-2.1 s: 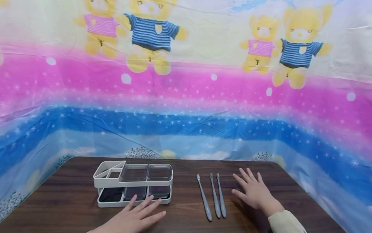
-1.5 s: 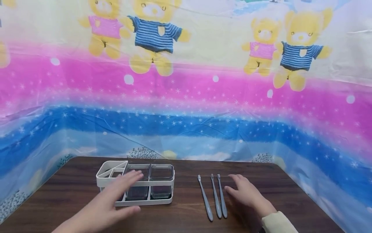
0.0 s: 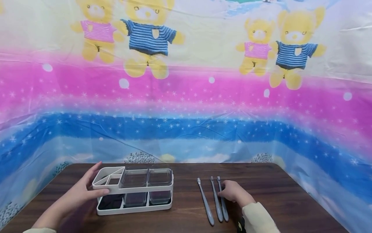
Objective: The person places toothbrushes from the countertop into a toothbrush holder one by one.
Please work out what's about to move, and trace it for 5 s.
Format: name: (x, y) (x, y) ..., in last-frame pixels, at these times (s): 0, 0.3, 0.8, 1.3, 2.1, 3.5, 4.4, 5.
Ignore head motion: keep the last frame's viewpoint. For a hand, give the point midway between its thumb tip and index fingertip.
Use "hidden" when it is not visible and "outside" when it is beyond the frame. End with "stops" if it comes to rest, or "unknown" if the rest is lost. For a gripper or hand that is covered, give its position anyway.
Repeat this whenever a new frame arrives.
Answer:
gray toothbrush: (223, 199) (224, 199) (224, 199) (213, 170) (156, 147) (118, 172) (116, 175) (112, 177)
right hand: (215, 186) (215, 186) (215, 187) (205, 159) (153, 135) (116, 165) (114, 169) (112, 170)

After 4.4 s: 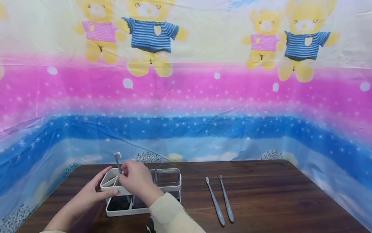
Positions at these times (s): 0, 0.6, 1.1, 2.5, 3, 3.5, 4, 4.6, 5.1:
gray toothbrush: (226, 198) (226, 198) (226, 198) (226, 198) (226, 198) (226, 199) (226, 191) (207, 156) (171, 146)
right hand: (120, 170) (118, 171) (131, 159) (217, 176) (218, 184) (217, 185) (216, 178) (198, 144) (166, 133)

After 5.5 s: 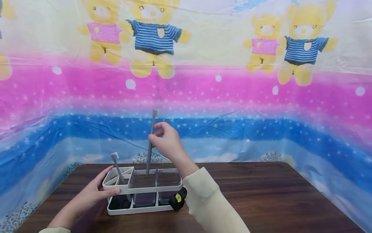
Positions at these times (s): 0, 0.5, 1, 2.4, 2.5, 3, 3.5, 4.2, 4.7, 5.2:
gray toothbrush: (151, 142) (135, 151) (129, 167) (129, 178) stops
right hand: (149, 131) (135, 139) (129, 155) (128, 170) (128, 170) (169, 149) (207, 156) (206, 180) (205, 186) (205, 188)

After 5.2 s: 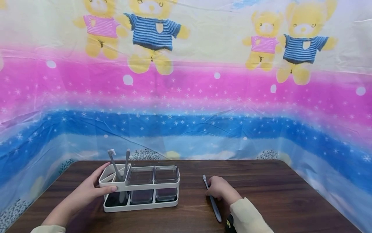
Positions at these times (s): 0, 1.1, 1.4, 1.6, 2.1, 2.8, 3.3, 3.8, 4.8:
gray toothbrush: (212, 198) (200, 171) (185, 159) (171, 153) (135, 145) (119, 159) (121, 171) (121, 176) (117, 181)
right hand: (203, 186) (191, 159) (178, 147) (165, 142) (134, 134) (116, 146) (118, 161) (118, 167) (115, 173)

